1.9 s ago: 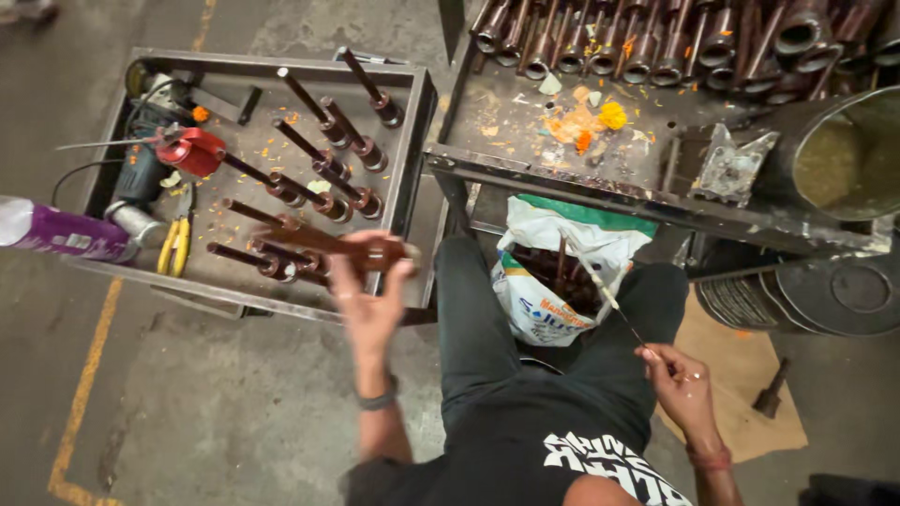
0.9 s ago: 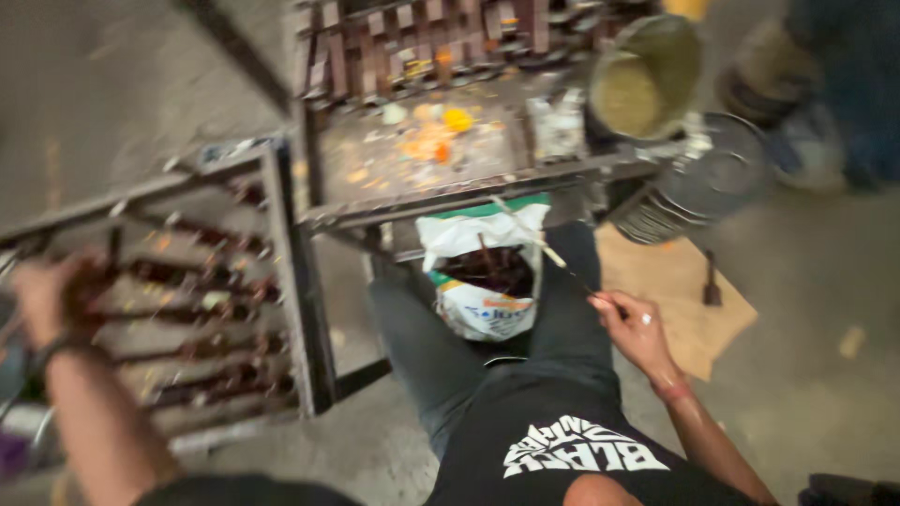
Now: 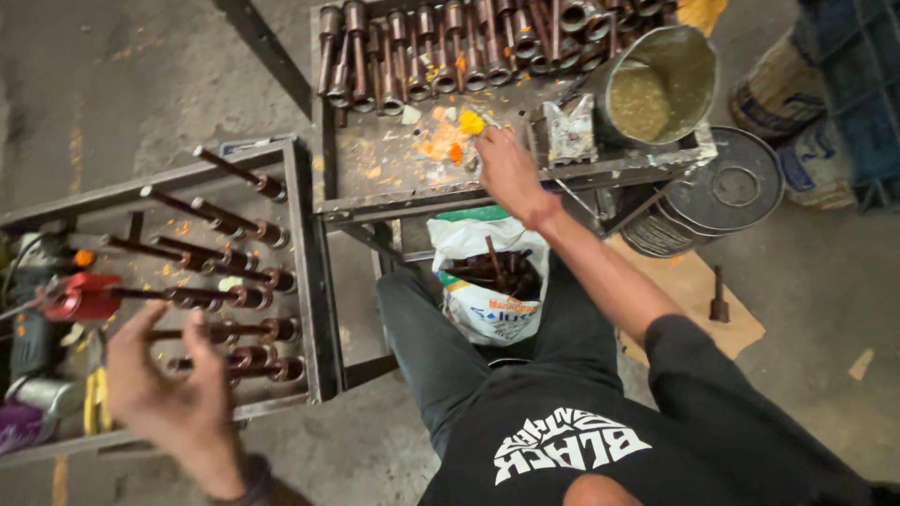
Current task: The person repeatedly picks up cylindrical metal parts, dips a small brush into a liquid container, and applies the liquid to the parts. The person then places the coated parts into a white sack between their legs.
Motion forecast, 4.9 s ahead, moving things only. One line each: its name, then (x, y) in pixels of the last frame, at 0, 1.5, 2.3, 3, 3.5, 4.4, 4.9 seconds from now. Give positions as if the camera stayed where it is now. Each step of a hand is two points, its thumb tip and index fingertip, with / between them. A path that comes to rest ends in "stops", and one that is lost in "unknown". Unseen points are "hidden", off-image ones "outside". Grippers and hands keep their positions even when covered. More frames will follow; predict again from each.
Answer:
brown metal cylindrical part with stem: (264, 371) (339, 383) (469, 327) (465, 300) (462, 278) (456, 271) (456, 284)
small wet scrubbing pad: hidden hidden (656, 81) (635, 120) (487, 283) (503, 291) (503, 295)
left hand: (190, 325)/(164, 319) (305, 402)/(303, 378) (455, 305)/(462, 307) (453, 286)/(457, 286) (467, 269)/(455, 267) (486, 295)/(463, 251) (455, 268)/(465, 264)
right hand: (490, 160)/(483, 150) (641, 65)/(638, 64) (653, 84)/(649, 70) (649, 123)/(638, 110) (507, 297)/(489, 285) (513, 297)/(508, 293) (513, 302)/(506, 295)

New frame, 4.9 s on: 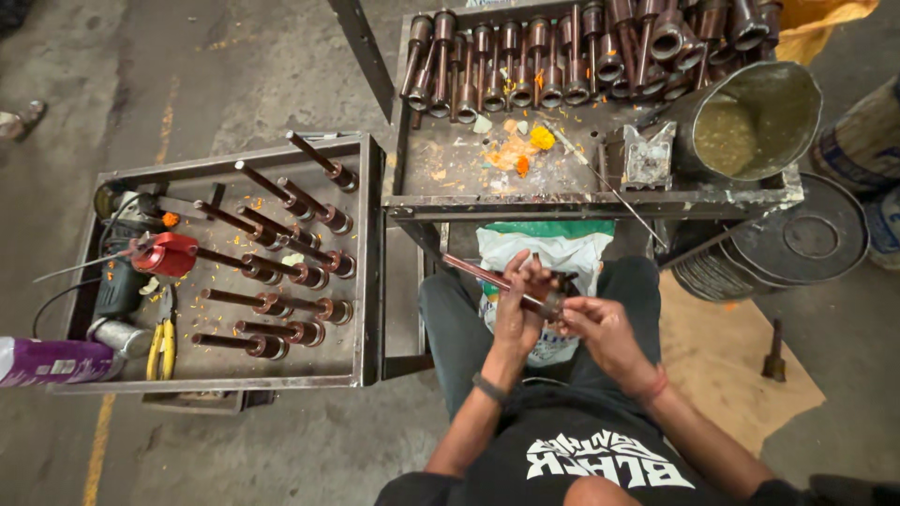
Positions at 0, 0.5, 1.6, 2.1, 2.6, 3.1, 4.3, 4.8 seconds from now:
small wet scrubbing pad: (554, 305) (559, 308) (549, 324) (551, 313) (546, 317) (566, 310) (555, 316) (567, 309)
left hand: (510, 272)/(520, 270) (514, 272)/(528, 270) (513, 276)/(518, 292) (518, 272)/(519, 290) (519, 268)/(518, 288) (559, 307)/(536, 288) (539, 282)/(529, 294) (548, 304)/(535, 294)
right hand: (563, 314)/(557, 306) (564, 318)/(563, 309) (556, 334)/(555, 328) (564, 311)/(560, 303) (553, 329)/(548, 323) (571, 300)/(565, 299) (560, 310)/(560, 306) (573, 299)/(573, 295)

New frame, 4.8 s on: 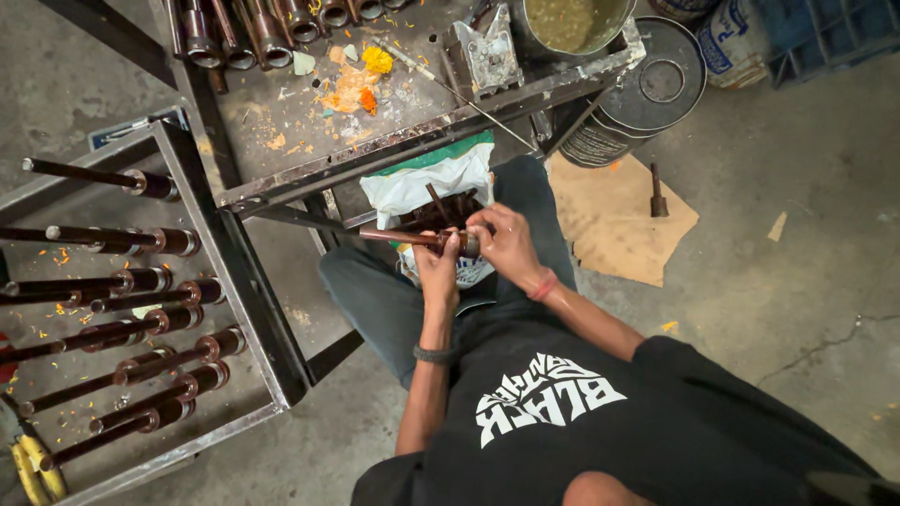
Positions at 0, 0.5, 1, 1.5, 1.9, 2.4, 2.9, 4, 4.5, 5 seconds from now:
brown metal cylindrical part with stem: (422, 239) (413, 246) (411, 240) (433, 234) (439, 209) hidden hidden hidden hidden hidden
brown metal cylindrical part with stem: (162, 297) (162, 297) (162, 297) (162, 297) (162, 297) (162, 297) (162, 297) (442, 269) (403, 270) (406, 277)
small wet scrubbing pad: (471, 240) (456, 243) (445, 236) (454, 230) (532, 220) (570, 225) (506, 212) hidden outside outside
left hand: (454, 237)/(438, 233) (442, 234)/(427, 237) (431, 225)/(421, 228) (422, 229)/(431, 220) (461, 204)/(448, 197) (416, 200)/(409, 206) (192, 274)/(147, 306) (439, 259)/(448, 260) (407, 261)/(409, 258) (402, 267)/(405, 264)
right hand: (473, 228)/(472, 225) (468, 254)/(462, 252) (457, 249)/(450, 248) (463, 238)/(459, 232) (536, 222)/(537, 217) (572, 222)/(573, 214) (509, 215)/(500, 199) outside outside outside

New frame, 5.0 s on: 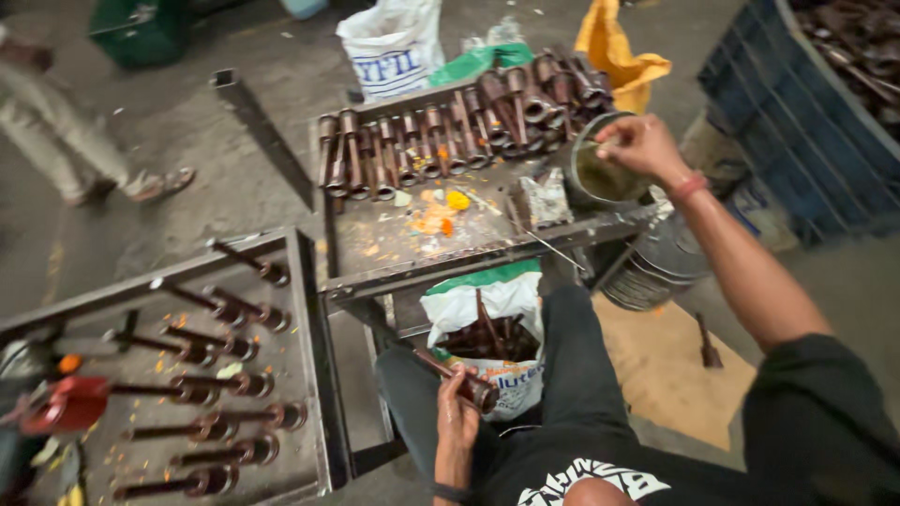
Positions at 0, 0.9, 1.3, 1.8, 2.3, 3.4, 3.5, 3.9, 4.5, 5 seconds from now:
brown metal cylindrical part with stem: (461, 381) (460, 379) (467, 369) (468, 349) (465, 345) (459, 351) (460, 355) (468, 349) (473, 349) (464, 346)
small wet scrubbing pad: (593, 149) (627, 127) (604, 166) (546, 290) (498, 344) (511, 363) (509, 366) (513, 361) (514, 366) (528, 363)
left hand: (459, 369)/(462, 368) (463, 369)/(466, 368) (471, 364)/(469, 360) (470, 347)/(468, 340) (480, 342)/(468, 334) (449, 327)/(466, 334) (442, 331)/(465, 339) (458, 322)/(470, 334) (472, 325)/(477, 336) (468, 329)/(471, 337)
right hand: (599, 151)/(597, 141) (637, 112)/(626, 109) (615, 150)/(605, 144) (555, 285)/(551, 284) (509, 351)/(506, 346) (519, 376)/(517, 371) (515, 376)/(511, 378) (522, 375)/(520, 372) (519, 376)/(517, 379) (542, 357)/(528, 356)

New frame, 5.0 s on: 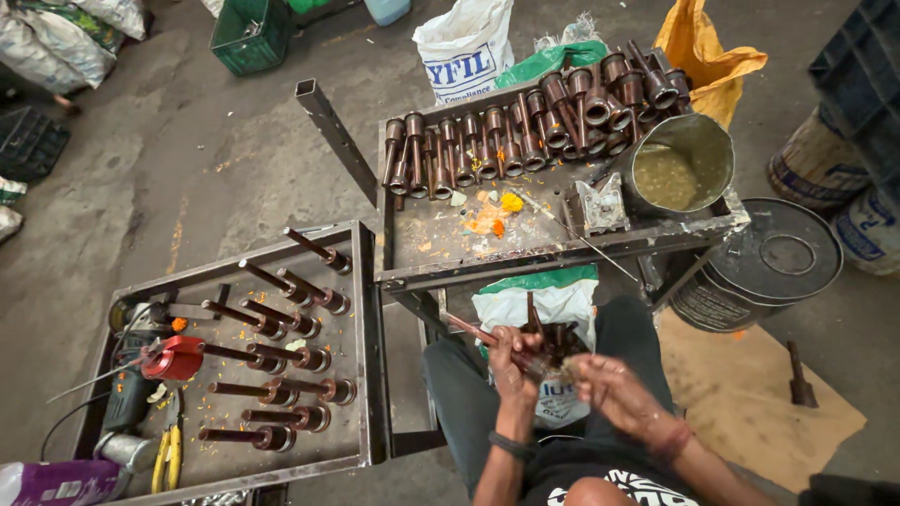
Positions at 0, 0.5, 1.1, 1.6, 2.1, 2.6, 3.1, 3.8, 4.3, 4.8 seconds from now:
brown metal cylindrical part with stem: (503, 346) (508, 347) (506, 348) (510, 349) (529, 339) (515, 348) (515, 349) (515, 348) (533, 334) (518, 344)
small wet scrubbing pad: (567, 370) (553, 370) (545, 372) (547, 380) (558, 364) (548, 380) (548, 380) (552, 376) (560, 362) (541, 381)
left hand: (508, 329)/(510, 338) (531, 333)/(522, 343) (527, 330)/(518, 344) (530, 331)/(522, 348) (553, 351)/(534, 337) (543, 351)/(521, 334) (545, 350)/(522, 331) (543, 348)/(527, 343) (547, 360)/(528, 334) (531, 350)/(540, 348)
right hand: (582, 366)/(568, 363) (555, 369)/(555, 366) (547, 378)/(550, 372) (553, 381)/(552, 374) (566, 363)/(558, 360) (555, 382)/(555, 378) (556, 381)/(555, 377) (554, 376)/(555, 371) (565, 356)/(560, 350) (549, 386)/(541, 382)

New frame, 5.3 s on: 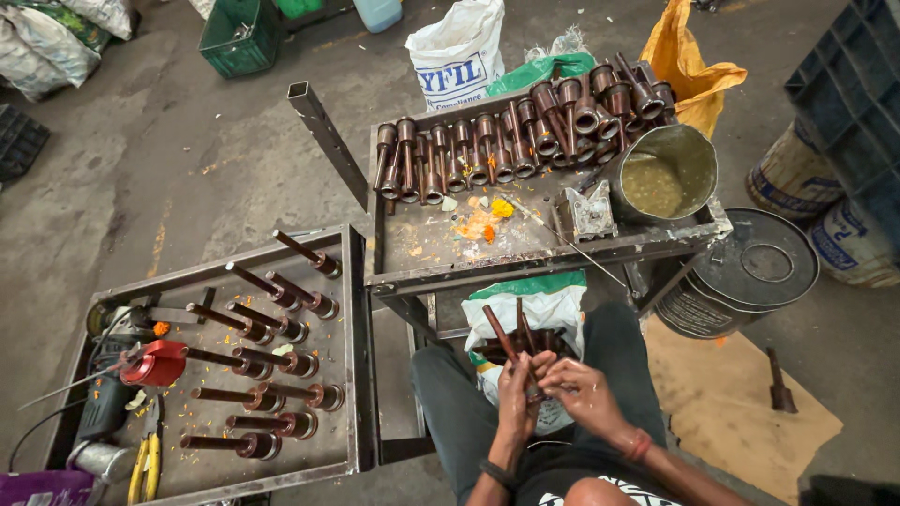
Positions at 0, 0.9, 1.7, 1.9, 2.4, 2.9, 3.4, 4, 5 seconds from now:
brown metal cylindrical part with stem: (512, 353) (514, 353) (503, 366) (500, 364) (500, 365) (494, 364) (515, 361) (512, 352) (502, 347)
small wet scrubbing pad: (537, 387) (541, 394) (537, 375) (538, 380) (547, 376) (543, 381) (555, 372) (582, 362) (632, 366)
left hand: (519, 356)/(531, 354) (528, 361)/(534, 363) (518, 360)/(514, 357) (521, 363)/(511, 354) (510, 341)/(515, 351) (489, 344)/(506, 358) (517, 338)/(516, 339) (478, 332)/(499, 343) (522, 322)/(515, 322)
right hand: (547, 391)/(542, 384) (551, 391)/(544, 388) (541, 389)/(542, 378) (540, 391)/(539, 390) (552, 384)/(551, 381) (549, 388)/(546, 386) (561, 384)/(558, 382) (589, 370)/(583, 375) (639, 368)/(630, 366)

